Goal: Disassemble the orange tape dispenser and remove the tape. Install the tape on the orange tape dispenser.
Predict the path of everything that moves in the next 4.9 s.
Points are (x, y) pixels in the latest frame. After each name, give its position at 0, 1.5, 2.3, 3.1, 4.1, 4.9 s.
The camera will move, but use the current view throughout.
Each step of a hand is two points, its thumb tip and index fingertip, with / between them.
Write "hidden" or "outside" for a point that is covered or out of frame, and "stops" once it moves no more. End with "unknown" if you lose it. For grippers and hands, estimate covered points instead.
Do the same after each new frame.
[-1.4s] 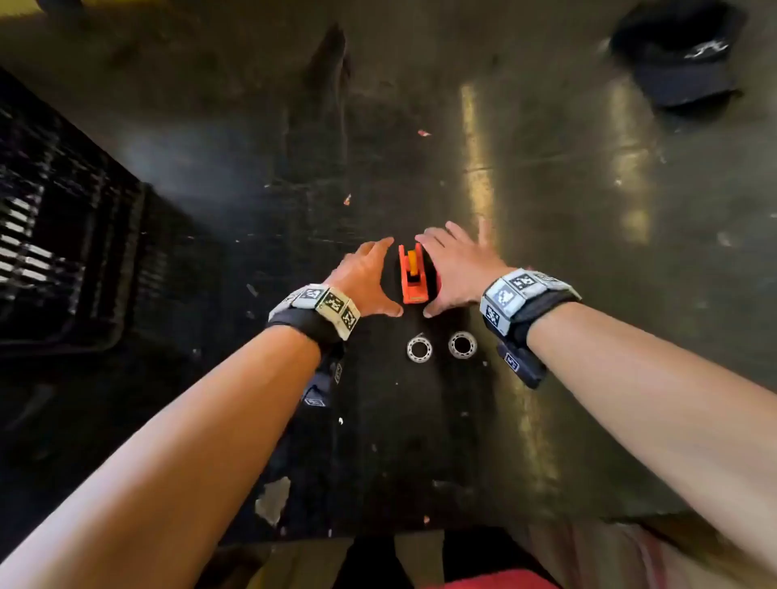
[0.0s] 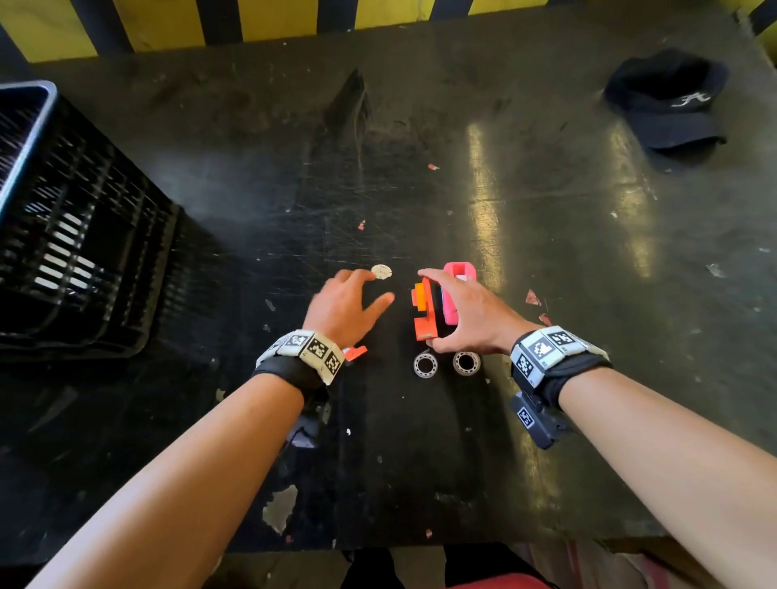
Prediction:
orange tape dispenser body: (427, 311) (470, 330) (443, 341) (432, 326) (431, 308) (431, 313)
orange dispenser side cover: (354, 352) (354, 352) (354, 352) (362, 317) (422, 319) (422, 324)
yellowish tape roll: (419, 296) hidden (371, 381) stops
clear tape roll: (426, 364) (433, 326) (439, 319) (429, 307) (429, 288) (430, 298)
left hand: (393, 299)/(373, 274) (438, 332)/(429, 319) (436, 327)/(421, 307) (378, 332)/(362, 304) (423, 327)/(420, 282) (414, 346)/(422, 277)
right hand: (426, 344)/(422, 273) (463, 367)/(470, 289) (439, 375)/(438, 308) (431, 353)/(428, 296) (435, 325)/(432, 286) (432, 346)/(431, 286)

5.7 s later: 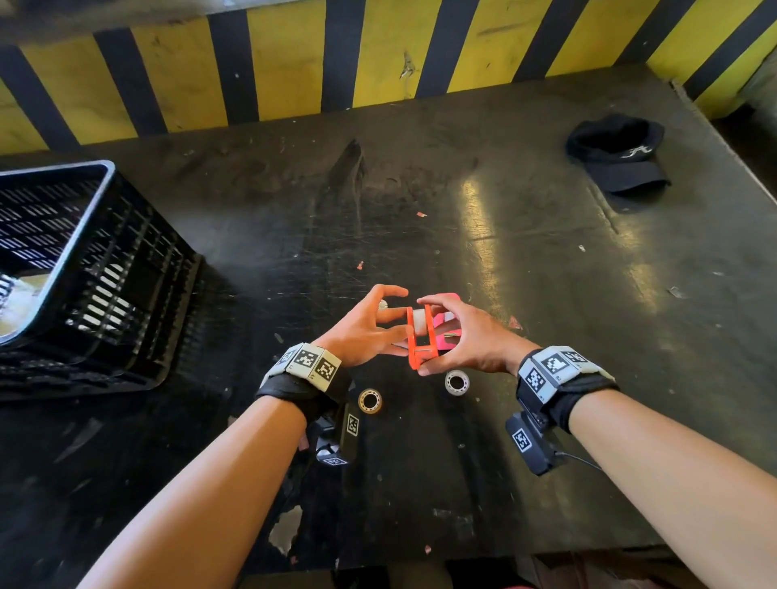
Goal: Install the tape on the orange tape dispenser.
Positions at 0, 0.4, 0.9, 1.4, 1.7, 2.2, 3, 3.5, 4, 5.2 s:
orange tape dispenser body: (424, 338) (424, 338) (424, 343) (424, 346) (424, 348) (429, 350) (429, 361) (435, 348) (438, 351) (413, 328)
orange dispenser side cover: (412, 338) (413, 337) (413, 343) (413, 347) (413, 349) (417, 357) (419, 357) (424, 348) (428, 350) (405, 328)
clear tape roll: (420, 321) (422, 321) (423, 327) (423, 331) (422, 332) (427, 334) (428, 346) (434, 333) (439, 334) (410, 317)
left hand: (409, 333)/(407, 298) (414, 320)/(409, 297) (417, 318)/(418, 310) (417, 321)/(418, 311) (418, 318)/(417, 314) (421, 342)/(420, 346) (418, 371)/(427, 347) (423, 373)/(417, 313) (442, 355)/(434, 319) (414, 358)/(405, 304)
right hand: (422, 372)/(419, 303) (420, 371)/(415, 310) (421, 378)/(416, 311) (421, 382)/(416, 315) (421, 386)/(416, 319) (425, 381)/(420, 327) (424, 396)/(419, 335) (428, 392)/(424, 319) (435, 395)/(429, 320) (454, 358)/(450, 292)

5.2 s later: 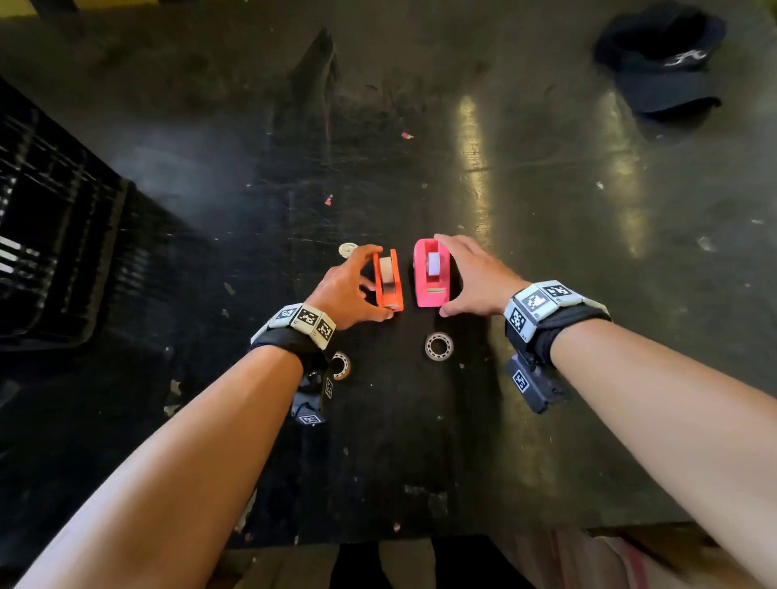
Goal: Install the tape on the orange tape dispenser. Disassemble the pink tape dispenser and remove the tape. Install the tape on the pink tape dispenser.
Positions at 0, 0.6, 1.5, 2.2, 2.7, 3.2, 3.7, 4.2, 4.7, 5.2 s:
clear tape roll: (438, 346) (438, 346) (438, 346) (438, 346) (438, 346) (438, 346) (438, 346) (438, 345) (446, 320) (436, 306)
white tape roll: (433, 264) (440, 257) (426, 244) (400, 242) (397, 247) (411, 265) (398, 370) (416, 374) stops
small clear plastic spindle: hidden hidden hidden hidden hidden (422, 267) (455, 309) (476, 331) (485, 332) (454, 310)
left hand: (390, 318)/(381, 251) (394, 311)/(374, 221) (435, 272)/(422, 229) (403, 264)/(400, 233) (399, 270)/(399, 242) (415, 286)/(411, 259) (405, 383)/(390, 360) (453, 343)/(415, 346) (444, 320)/(440, 315) (431, 307)/(432, 294)
right hand: (437, 319)/(437, 237) (440, 308)/(441, 232) (429, 321)/(430, 211) (439, 313)/(437, 237) (416, 248)/(417, 244) (417, 270)/(423, 268) (458, 313)/(467, 312) (484, 335)/(487, 336) (494, 336)/(498, 338) (455, 312)/(458, 309)

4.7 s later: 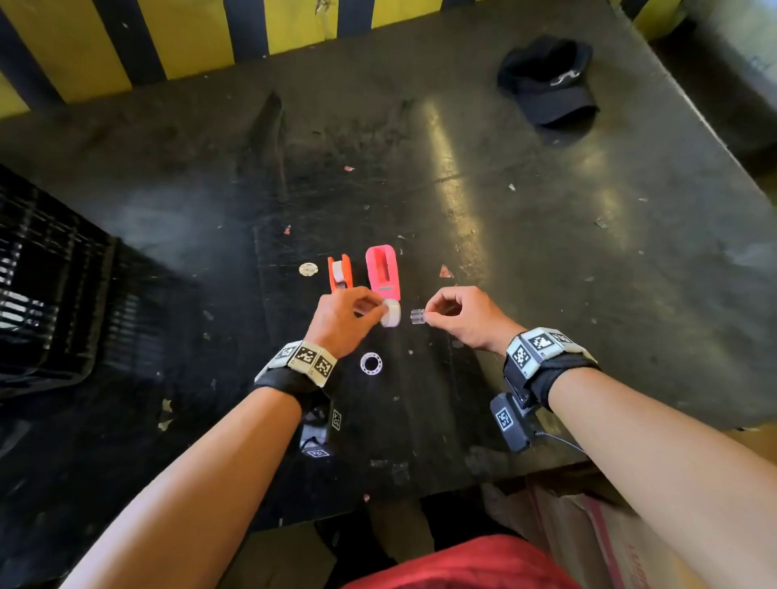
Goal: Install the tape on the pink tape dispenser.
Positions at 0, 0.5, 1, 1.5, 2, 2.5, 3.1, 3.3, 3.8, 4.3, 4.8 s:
pink tape dispenser: (382, 273) (382, 273) (382, 273) (382, 273) (382, 273) (383, 275) (371, 260) stops
clear tape roll: (390, 313) (372, 302) (371, 299) (373, 297) (364, 288) (353, 260) (368, 246) stops
small clear plastic spindle: (418, 317) (383, 299) (381, 296) (379, 292) (378, 289) hidden hidden hidden hidden hidden hidden
left hand: (382, 311)/(380, 308) (364, 300)/(364, 290) (353, 296)/(359, 286) (377, 310)/(373, 288) (368, 301)/(367, 279) (355, 271)/(355, 251) (366, 258)/(367, 232) (365, 257)/(363, 232) (367, 263)/(354, 226) (360, 236)/(357, 234) (357, 247)/(358, 247)
right hand: (425, 319)/(429, 320) (384, 301)/(385, 298) (377, 301)/(379, 295) (382, 300)/(383, 295) (393, 288)/(389, 277) (388, 315)/(380, 244) (374, 295)/(369, 225) (371, 297)/(368, 224) (365, 292)/(364, 231) stops

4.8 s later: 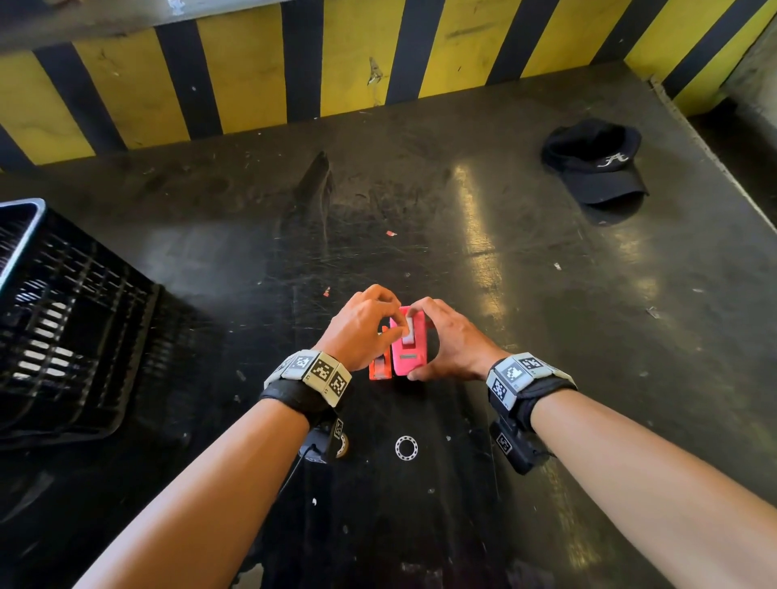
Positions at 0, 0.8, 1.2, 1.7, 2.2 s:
left hand: (404, 330)/(403, 328) (403, 363)/(405, 357) (359, 344)/(374, 342) (335, 409)/(338, 404) (340, 473)/(338, 435)
right hand: (410, 380)/(408, 315) (403, 377)/(406, 317) (422, 372)/(422, 314) (419, 385)/(418, 330) (404, 477)/(392, 436)

